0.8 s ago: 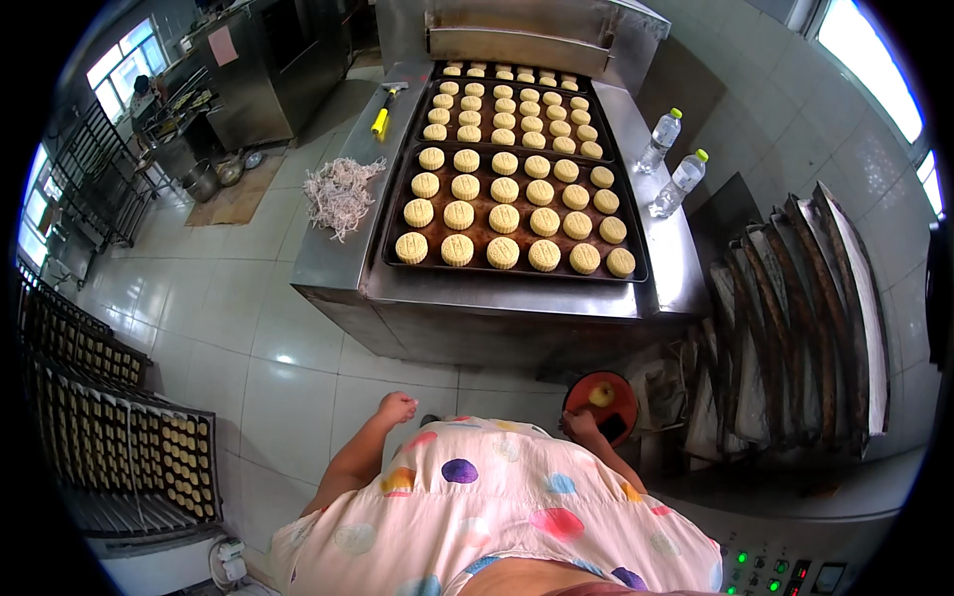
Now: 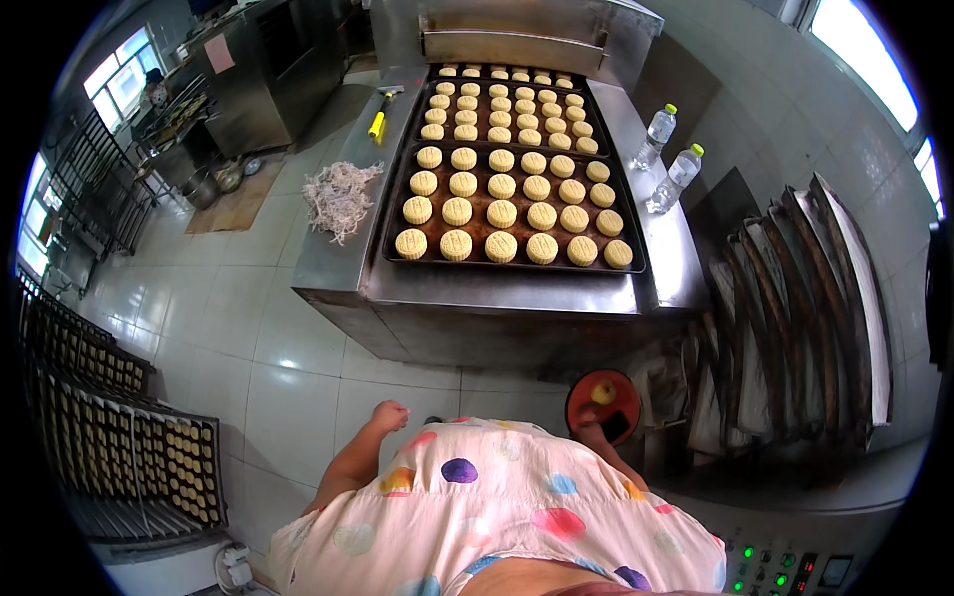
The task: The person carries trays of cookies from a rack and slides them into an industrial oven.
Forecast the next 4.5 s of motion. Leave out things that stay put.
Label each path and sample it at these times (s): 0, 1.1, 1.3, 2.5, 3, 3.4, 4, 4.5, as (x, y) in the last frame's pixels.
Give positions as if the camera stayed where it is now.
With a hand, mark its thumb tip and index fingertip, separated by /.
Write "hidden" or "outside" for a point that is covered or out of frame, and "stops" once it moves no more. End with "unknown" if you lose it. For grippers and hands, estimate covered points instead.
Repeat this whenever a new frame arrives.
left hand: (409, 410)/(406, 415) (382, 453)/(382, 464) (368, 453)/(369, 464) (336, 550)/(343, 554) (364, 540)/(367, 542) (354, 534)/(358, 537) (304, 540)/(309, 542) (229, 536)/(233, 537)
right hand: (573, 427)/(573, 426) (516, 403)/(516, 405) (486, 396)/(486, 397) (383, 445)/(389, 442) (434, 415)/(439, 415) (423, 417)/(428, 418) (327, 439)/(337, 438) (219, 461)/(228, 462)

